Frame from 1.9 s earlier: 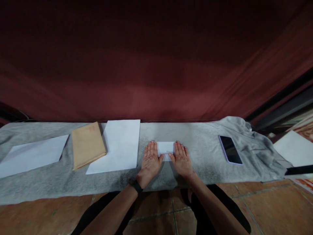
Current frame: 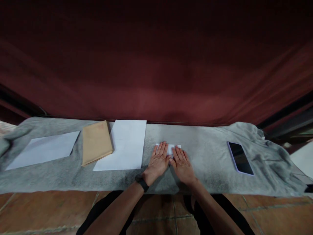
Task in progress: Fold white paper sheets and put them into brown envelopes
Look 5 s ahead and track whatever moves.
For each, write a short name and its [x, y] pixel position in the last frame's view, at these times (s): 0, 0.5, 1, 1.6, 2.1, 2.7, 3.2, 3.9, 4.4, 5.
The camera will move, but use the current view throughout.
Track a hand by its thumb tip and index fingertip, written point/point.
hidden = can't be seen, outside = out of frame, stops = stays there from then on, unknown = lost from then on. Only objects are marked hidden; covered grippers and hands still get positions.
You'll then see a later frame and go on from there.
folded white paper: [169, 153] [168, 154] [169, 154] [168, 154] [168, 154] [167, 154] [168, 153] [167, 154] [167, 154] [175, 146]
left hand: [168, 155]/[168, 145] [166, 153]/[163, 143] [164, 153]/[160, 143] [173, 163]/[174, 151] [174, 172]/[179, 159] [175, 176]/[178, 163] [168, 162]/[168, 149] [161, 148]/[162, 143] unknown
right hand: [172, 160]/[173, 149] [172, 157]/[174, 147] [177, 156]/[179, 146] [174, 163]/[171, 153] [180, 155]/[178, 146] [176, 154]/[174, 146] [173, 159]/[173, 148] [174, 158]/[176, 147] [166, 167]/[169, 149] [181, 148]/[174, 147]

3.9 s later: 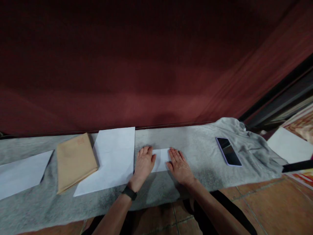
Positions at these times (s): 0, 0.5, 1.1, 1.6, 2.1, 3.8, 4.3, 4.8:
folded white paper: [160, 160] [160, 160] [167, 151] [164, 160] stops
right hand: [168, 163]/[169, 152] [161, 175]/[162, 155] [174, 152]/[167, 152] [176, 157]/[174, 159] [176, 157]/[176, 157] unknown

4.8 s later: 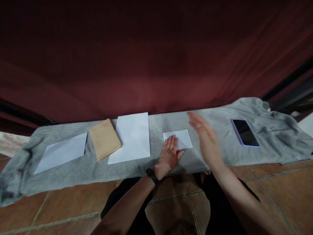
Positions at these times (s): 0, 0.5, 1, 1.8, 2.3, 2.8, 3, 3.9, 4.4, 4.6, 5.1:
folded white paper: [178, 140] [176, 139] [175, 138] [176, 131] [175, 138] [176, 138] [176, 137] [174, 141] stops
brown envelope: [105, 139] [105, 139] [105, 139] [105, 139] [105, 139] [105, 139] [105, 139] [105, 139] [103, 138] [100, 138] [123, 122]
left hand: [181, 151]/[177, 139] [173, 147]/[170, 136] [175, 149]/[172, 138] [166, 135]/[167, 135] [163, 136]/[165, 130] [178, 143]/[175, 134] [176, 144]/[175, 134] [157, 138]/[154, 130] [108, 143]/[94, 146] [104, 144]/[91, 147] [126, 131]/[121, 137]
right hand: [188, 132]/[182, 122] [178, 144]/[177, 135] [179, 143]/[181, 133] [186, 138]/[182, 136] [185, 137]/[186, 139] [186, 135]/[187, 133] [178, 139]/[176, 132] [179, 144]/[181, 134] [179, 145]/[181, 134] [179, 145]/[181, 134] [179, 142]/[180, 134]

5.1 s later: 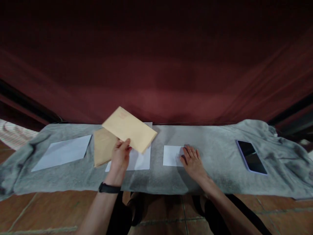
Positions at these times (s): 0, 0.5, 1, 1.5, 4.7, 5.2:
brown envelope: [130, 130] [161, 133] [167, 139] [169, 149] [178, 162] [155, 149]
left hand: [130, 140]/[124, 144] [164, 146]/[158, 147] [169, 152]/[165, 149] [174, 165]/[177, 144] [175, 170]/[186, 153] [155, 161]/[157, 139]
right hand: [181, 157]/[183, 148] [178, 147]/[176, 145] [181, 148]/[180, 148] [186, 150]/[185, 149] [190, 164]/[188, 161] [186, 155]/[190, 154]

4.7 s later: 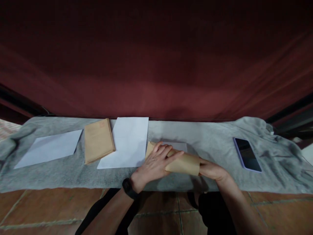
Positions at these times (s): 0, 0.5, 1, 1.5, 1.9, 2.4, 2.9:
folded white paper: [175, 148] [175, 148] [171, 157] [167, 159] [186, 146] [193, 141] [197, 142]
brown envelope: [174, 161] [150, 147] [151, 147] [151, 145] [153, 142] [156, 142] [156, 144]
left hand: [170, 168]/[182, 152] [150, 158]/[153, 136] [152, 158]/[156, 137] [152, 157]/[157, 136] [155, 151]/[162, 134] [158, 153]/[160, 133] [158, 157]/[160, 133]
right hand: [187, 162]/[185, 159] [182, 153]/[187, 151] [182, 154]/[186, 151] [181, 154]/[184, 154] [200, 144]/[205, 147] [207, 144]/[207, 142] [203, 143]/[203, 143]

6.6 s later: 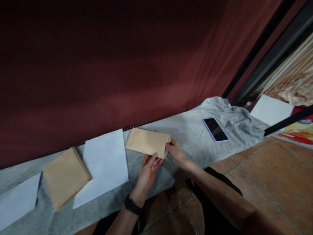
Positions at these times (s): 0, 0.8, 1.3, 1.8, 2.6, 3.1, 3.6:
brown envelope: [148, 142] [154, 150] [154, 152] [154, 152] [153, 153] [155, 152] [155, 151]
left hand: [157, 155]/[153, 153] [148, 164]/[147, 155] [150, 166]/[152, 158] [165, 181]/[167, 166] [171, 189]/[166, 168] [169, 191]/[167, 168] [158, 181]/[164, 171]
right hand: [164, 143]/[162, 143] [158, 153]/[154, 147] [153, 149]/[151, 140] [150, 140]/[151, 131] [149, 164]/[144, 156] [152, 141]/[151, 133] [155, 153]/[153, 142]

